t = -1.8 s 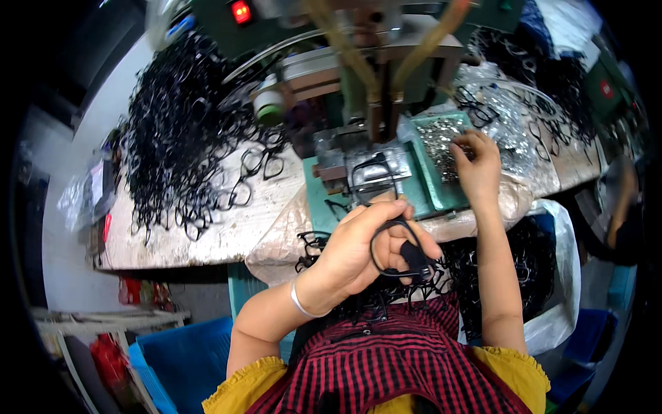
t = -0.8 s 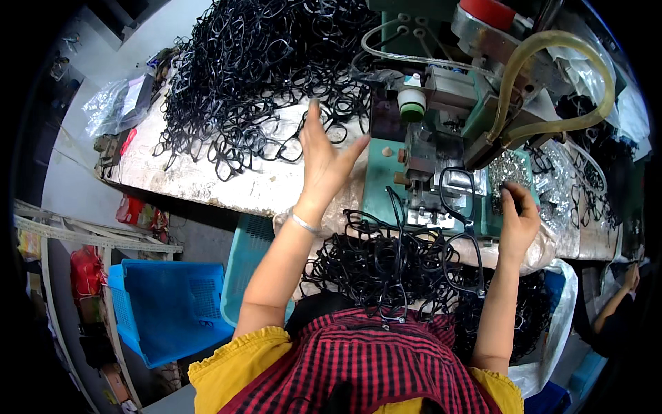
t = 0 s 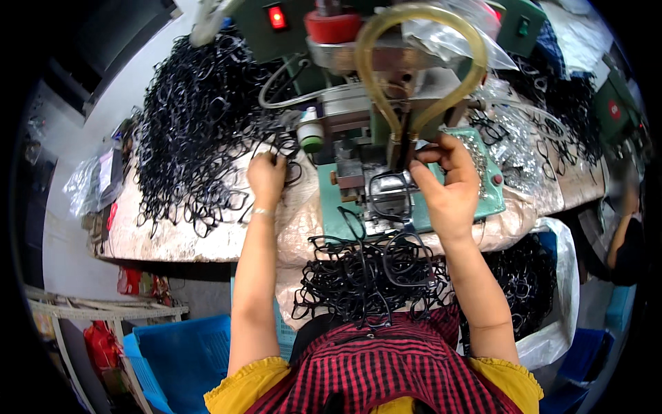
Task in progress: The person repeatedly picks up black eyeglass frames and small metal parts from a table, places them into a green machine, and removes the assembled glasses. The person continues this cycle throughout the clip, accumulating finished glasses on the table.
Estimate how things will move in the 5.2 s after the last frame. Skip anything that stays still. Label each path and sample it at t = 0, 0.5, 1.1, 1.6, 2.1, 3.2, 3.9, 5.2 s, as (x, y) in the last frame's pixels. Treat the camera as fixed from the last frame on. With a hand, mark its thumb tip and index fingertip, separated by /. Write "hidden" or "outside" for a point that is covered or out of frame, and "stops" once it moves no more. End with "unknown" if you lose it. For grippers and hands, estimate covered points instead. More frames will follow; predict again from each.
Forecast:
black eyeglass frame: (275, 155) (246, 177) (402, 227) (402, 228) (402, 228) hidden hidden hidden
black eyeglass frame: hidden (257, 213) (257, 213) (257, 213) (245, 205) (400, 221) (399, 230) (399, 230)
black eyeglass frame: hidden hidden (280, 172) (280, 172) (280, 172) (280, 172) (280, 172) (281, 203)
left hand: (281, 156)/(273, 159) (240, 191)/(251, 179) (391, 249)/(405, 236) (309, 173)/(274, 146) (261, 218)/(255, 215) (387, 249)/(403, 238) (365, 265)/(369, 253) (273, 187)/(286, 194)
right hand: (413, 165)/(428, 135) (418, 182)/(424, 142) (462, 167)/(464, 163) (460, 163)/(460, 158) (461, 190)/(462, 183) (458, 174)/(462, 164) (474, 168)/(474, 163) (413, 163)/(428, 137)

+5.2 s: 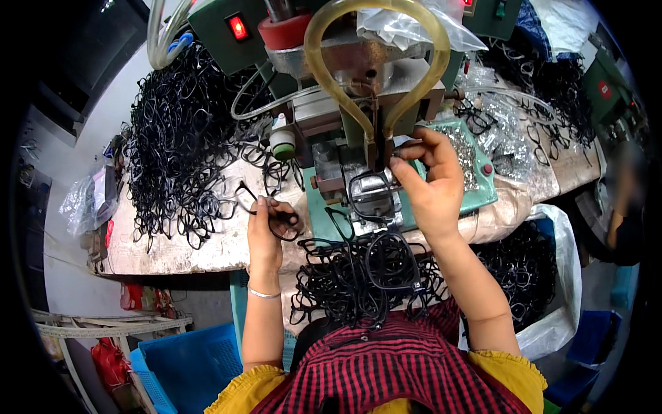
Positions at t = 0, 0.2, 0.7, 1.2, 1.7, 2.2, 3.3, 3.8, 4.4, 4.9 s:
black eyeglass frame: (269, 211) (261, 213) (384, 228) (389, 230) (389, 230) (389, 230) hidden hidden hidden hidden
black eyeglass frame: hidden hidden (272, 202) (272, 202) (272, 202) (254, 211) (258, 142) (266, 134) (244, 202) (333, 239)
left hand: (261, 196)/(274, 202) (227, 196)/(265, 201) (392, 211)/(410, 222) (315, 219)/(309, 208) (225, 142)/(207, 136) (254, 239)/(249, 209) (241, 153)/(246, 134) (261, 146)/(261, 130) (211, 187)/(223, 176) (314, 260)/(326, 255)
right hand: (396, 162)/(409, 134) (390, 164)/(405, 128) (445, 169)/(448, 158) (446, 168)/(451, 163) (460, 160)/(457, 153) (449, 186)/(449, 176) (372, 169)/(394, 128) (384, 167)/(406, 124) (454, 199)/(461, 187) (456, 169)/(455, 162)

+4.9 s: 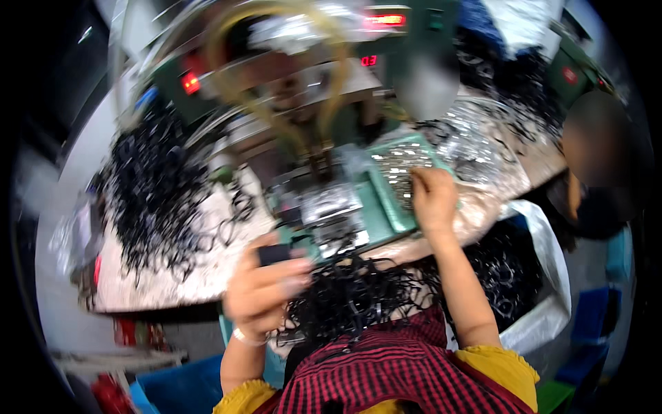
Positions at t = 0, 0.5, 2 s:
black eyeglass frame: (295, 264) (345, 249) (345, 250)
left hand: (279, 285)/(289, 279) (340, 268)/(352, 254) (222, 201)/(214, 202)
right hand: (414, 179)/(413, 172) (425, 165)/(424, 160) (364, 186)/(366, 160)

